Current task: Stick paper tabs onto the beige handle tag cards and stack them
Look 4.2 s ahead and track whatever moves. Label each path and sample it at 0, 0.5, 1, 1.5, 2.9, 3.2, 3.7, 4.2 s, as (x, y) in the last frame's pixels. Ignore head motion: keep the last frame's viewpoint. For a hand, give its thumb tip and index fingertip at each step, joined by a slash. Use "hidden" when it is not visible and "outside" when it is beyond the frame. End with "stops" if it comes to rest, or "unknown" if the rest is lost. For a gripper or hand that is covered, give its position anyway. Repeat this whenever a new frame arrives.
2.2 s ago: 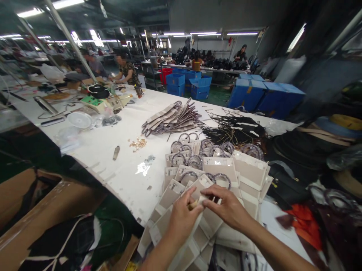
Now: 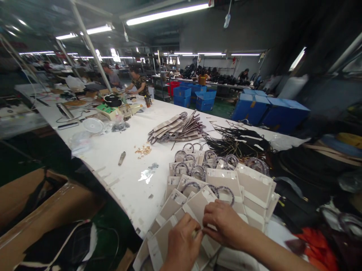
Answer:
pale sticker backing strip: (196, 233) (204, 239) (198, 236) (196, 235) (201, 253) (203, 256) (178, 233) (169, 222)
beige card with loop handle: (189, 227) (189, 227) (189, 227) (193, 236) outside stops
left hand: (199, 231)/(201, 236) (207, 238)/(205, 243) (203, 241)/(201, 238) (198, 239)/(198, 234) (207, 252)/(207, 256) (208, 254)/(208, 264) (184, 233)/(184, 237) (175, 224)/(174, 227)
right hand: (205, 230)/(204, 233) (212, 172)/(214, 176) (211, 171)/(210, 167) (209, 195)/(207, 190) (209, 252)/(208, 254) (215, 234)/(215, 239) (219, 224)/(217, 224) (217, 223)/(219, 218)

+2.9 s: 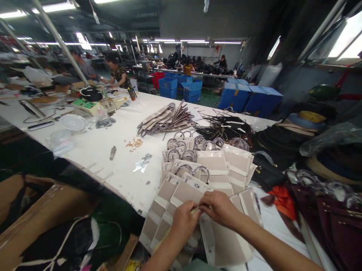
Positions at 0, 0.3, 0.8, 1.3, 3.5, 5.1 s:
pale sticker backing strip: (195, 212) (197, 213) (175, 204) (166, 198) hidden hidden
left hand: (200, 209)/(200, 212) (200, 211)/(201, 218) (181, 202)/(181, 206) (172, 198)/(172, 201) unknown
right hand: (201, 208)/(200, 210) (206, 197)/(206, 201) (209, 191)/(207, 192) (208, 191)/(209, 188) unknown

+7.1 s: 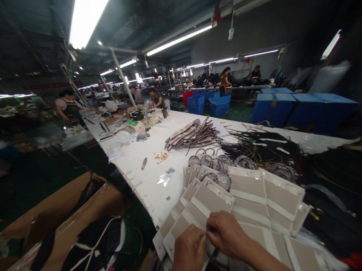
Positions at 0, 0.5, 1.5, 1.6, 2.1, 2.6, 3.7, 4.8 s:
pale sticker backing strip: (202, 241) (195, 230) (199, 241) (201, 243) (206, 240) (206, 240) (204, 226) (200, 224)
beige card with loop handle: (199, 214) (199, 214) (201, 234) (203, 238) (193, 244) stops
beige card with loop handle: (176, 212) (176, 212) (176, 212) (176, 212) (176, 212) (176, 212) (176, 212) (186, 205)
left hand: (204, 237)/(208, 242) (197, 228)/(200, 228) (201, 233)/(201, 239) (203, 235)/(203, 241) (207, 234)/(208, 235) (208, 231)/(208, 231) (206, 220)/(208, 224) (202, 215)/(201, 215)
right hand: (212, 234)/(210, 235) (208, 181)/(207, 184) (228, 201)/(233, 203) (234, 208)/(240, 210) (220, 215)/(219, 210) (211, 221)/(207, 221) (209, 213)/(206, 211) (209, 195)/(210, 192)

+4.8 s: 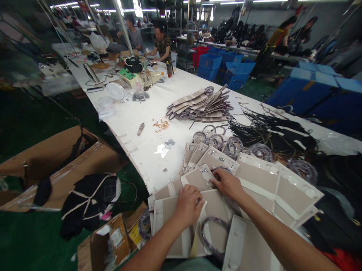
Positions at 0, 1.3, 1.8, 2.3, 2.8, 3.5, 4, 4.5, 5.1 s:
pale sticker backing strip: (201, 211) hidden hidden hidden (217, 226) (218, 222) (218, 235) (218, 239) (213, 234)
beige card with loop handle: (184, 184) (182, 198) stops

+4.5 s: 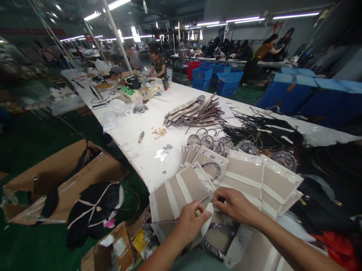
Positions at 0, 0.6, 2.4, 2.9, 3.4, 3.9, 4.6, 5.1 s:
pale sticker backing strip: (206, 217) (202, 213) hidden hidden (200, 210) (199, 220) (203, 201) (202, 199)
left hand: (209, 214)/(205, 216) (207, 212)/(207, 209) unknown
right hand: (218, 202)/(218, 206) (210, 207)/(210, 208) (217, 160)/(215, 155) unknown

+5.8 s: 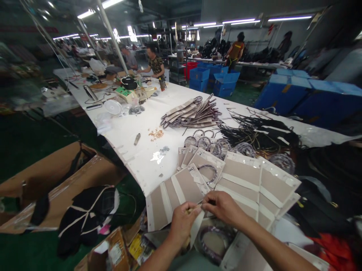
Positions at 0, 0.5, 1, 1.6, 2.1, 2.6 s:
pale sticker backing strip: (197, 222) (199, 210) (200, 200) (198, 201) (199, 201) (197, 199)
left hand: (203, 208)/(200, 211) (197, 206)/(200, 198) (200, 202)/(198, 187) (200, 198)/(204, 199) (201, 198)/(203, 203) (197, 202)/(198, 200)
right hand: (204, 206)/(206, 212) (206, 197)/(207, 200) (207, 189)/(209, 194) (204, 192)/(207, 195) (203, 160)/(203, 163) (201, 152)/(201, 153)

